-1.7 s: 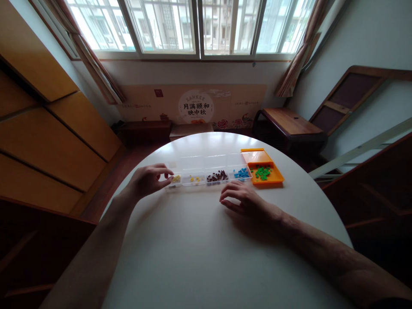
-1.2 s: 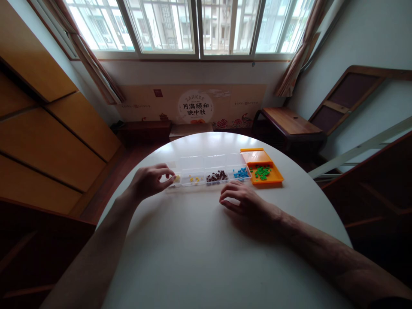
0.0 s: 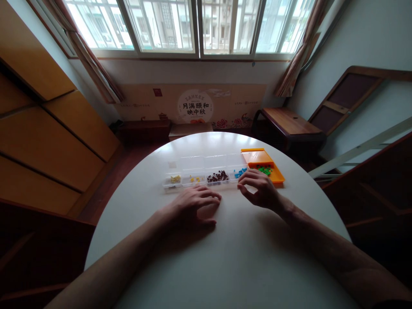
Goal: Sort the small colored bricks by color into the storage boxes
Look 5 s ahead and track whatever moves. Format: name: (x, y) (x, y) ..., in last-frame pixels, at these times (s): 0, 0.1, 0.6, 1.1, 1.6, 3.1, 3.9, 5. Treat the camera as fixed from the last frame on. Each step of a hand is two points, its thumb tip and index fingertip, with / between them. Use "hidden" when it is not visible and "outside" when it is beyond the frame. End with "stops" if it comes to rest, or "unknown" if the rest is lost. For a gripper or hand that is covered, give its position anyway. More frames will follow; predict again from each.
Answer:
orange box of green bricks: (267, 173) (267, 173) (267, 173) (267, 173) (266, 174) (263, 247) (235, 228) (237, 222)
left hand: (215, 224)/(221, 207) (215, 224)/(221, 207) (214, 226)/(219, 208) (215, 226)/(219, 208) (215, 226)/(219, 208) (216, 223)/(221, 207) (212, 198)/(212, 190) (215, 234)/(221, 208)
right hand: (239, 186)/(241, 192) (244, 180)/(245, 186) (271, 152)/(269, 154) (273, 155)/(275, 154) (269, 160)/(270, 158) (265, 212)/(263, 201) (250, 199)/(246, 196) (251, 238)/(242, 205)

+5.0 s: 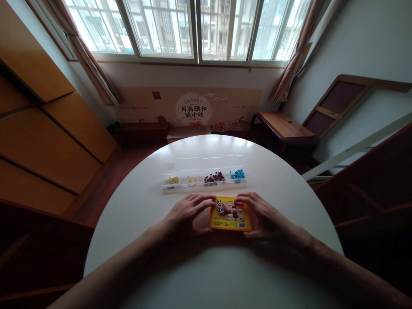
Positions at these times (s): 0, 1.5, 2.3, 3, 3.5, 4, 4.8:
orange box of green bricks: (231, 215) (263, 170) stops
clear box of blue bricks: (238, 175) (238, 175) (243, 187) (227, 201) (225, 200) (225, 199) (228, 196)
left hand: (212, 230)/(218, 205) (212, 226)/(216, 206) (212, 226)/(216, 206) (218, 212)/(218, 191) (217, 211)/(218, 193) (219, 209)/(217, 194) (217, 204)/(216, 188)
right hand: (244, 233)/(236, 203) (259, 176)/(271, 162) (246, 172)/(244, 171) (232, 192)/(225, 189) (228, 206)/(223, 198) (227, 208)/(224, 199) (235, 207)/(228, 190)

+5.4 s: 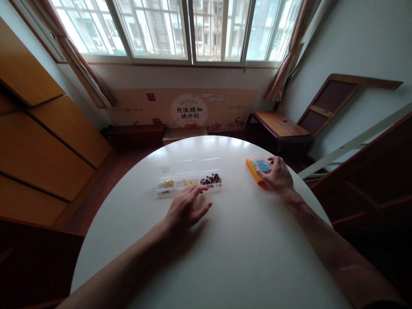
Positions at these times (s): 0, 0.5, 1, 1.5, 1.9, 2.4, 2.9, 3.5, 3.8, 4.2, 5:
clear box of dark brown bricks: (210, 180) (210, 180) (210, 181) (212, 191) (215, 190) (215, 191) (231, 176) (236, 169) (239, 167) stops
left hand: (208, 203)/(208, 192) (207, 203)/(206, 192) (203, 198)/(203, 188) (205, 196)/(205, 184) (205, 197)/(208, 193) (204, 197)/(208, 192) (205, 201)/(207, 191) (205, 201)/(206, 192) (205, 201)/(206, 193) (204, 199)/(205, 190) (193, 187)/(187, 168)
right hand: (257, 167)/(268, 161) (254, 168)/(266, 155) (215, 171)/(209, 158) (223, 191)/(218, 190) (223, 197)/(219, 192) (224, 198)/(221, 194) (231, 184)/(233, 176) (231, 185)/(230, 171) (231, 185)/(231, 169) (230, 187)/(229, 173) (224, 201)/(216, 191)

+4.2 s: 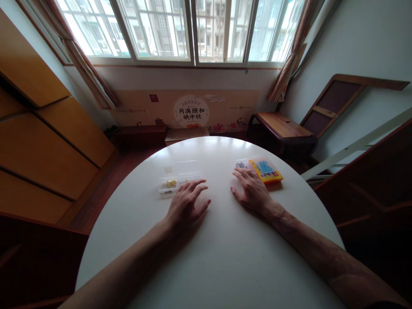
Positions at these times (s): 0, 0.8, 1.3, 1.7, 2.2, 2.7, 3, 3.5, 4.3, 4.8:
clear box of bright yellow bricks: (188, 179) (194, 184) (213, 190) (215, 192) (215, 192) (219, 185) (242, 166) (247, 166) (250, 164) (250, 164)
left hand: (207, 199)/(208, 190) (196, 187)/(190, 168) (206, 199)/(211, 192) (205, 199)/(210, 196) (206, 199)/(210, 198) (205, 199)/(212, 190) (205, 200)/(210, 192) (205, 200)/(209, 193) (189, 187)/(186, 171) (174, 189)/(168, 166)
right hand: (233, 187)/(232, 174) (226, 201)/(218, 191) (227, 198)/(219, 189) (225, 201)/(216, 190) (224, 199)/(219, 193) (223, 197)/(226, 184) (240, 175)/(249, 169) (243, 174)/(248, 164) (237, 185)/(232, 175) (231, 202)/(224, 199)

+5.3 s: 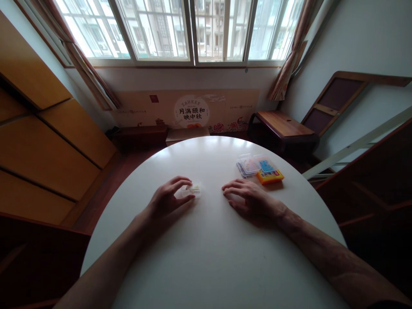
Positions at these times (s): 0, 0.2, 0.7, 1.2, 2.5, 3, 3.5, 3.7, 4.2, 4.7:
small clear box with barcode label: (191, 191) (198, 192) (204, 195) (215, 198) (264, 165) (260, 161) stops
bunch of pale yellow bricks: (192, 191) (199, 191) (206, 192) hidden hidden hidden hidden hidden hidden hidden
left hand: (192, 196)/(191, 187) (196, 199)/(197, 192) (198, 202)/(201, 195) (207, 208)/(217, 199) (205, 208)/(210, 194) (205, 206)/(209, 188) (215, 221)/(215, 189) (218, 223)/(217, 190) (220, 230)/(220, 194) (221, 231)/(220, 195)
right hand: (231, 202)/(224, 199) (231, 202)/(224, 199) (231, 202)/(224, 198) (223, 211)/(217, 193) (264, 164)/(260, 157) (260, 165)/(256, 154) (233, 218)/(225, 190) (234, 220)/(228, 191) (233, 223)/(227, 193) (233, 224)/(227, 194)

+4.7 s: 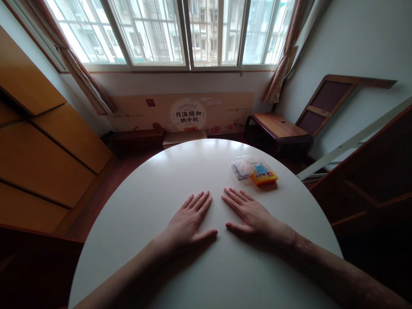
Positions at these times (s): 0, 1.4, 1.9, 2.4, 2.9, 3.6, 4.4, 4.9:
small clear box with barcode label: (253, 164) (232, 178) (199, 200) (195, 201) (187, 197) (168, 200) (178, 189) (195, 192)
bunch of pale yellow bricks: hidden hidden (201, 200) (192, 200) (184, 201) (167, 211) (167, 214) hidden
left hand: (215, 234)/(215, 198) (200, 209)/(199, 194) (198, 207)/(199, 197) (198, 208)/(202, 202) (186, 210)/(184, 195) (161, 214)/(171, 196) (174, 205)/(174, 181) (175, 207)/(184, 194)
right hand: (227, 226)/(221, 196) (233, 185)/(231, 173) (201, 209)/(198, 198) (202, 208)/(195, 201) (201, 195)/(193, 190) (181, 191)/(176, 192) (186, 173)/(186, 173) (193, 176)/(190, 176)

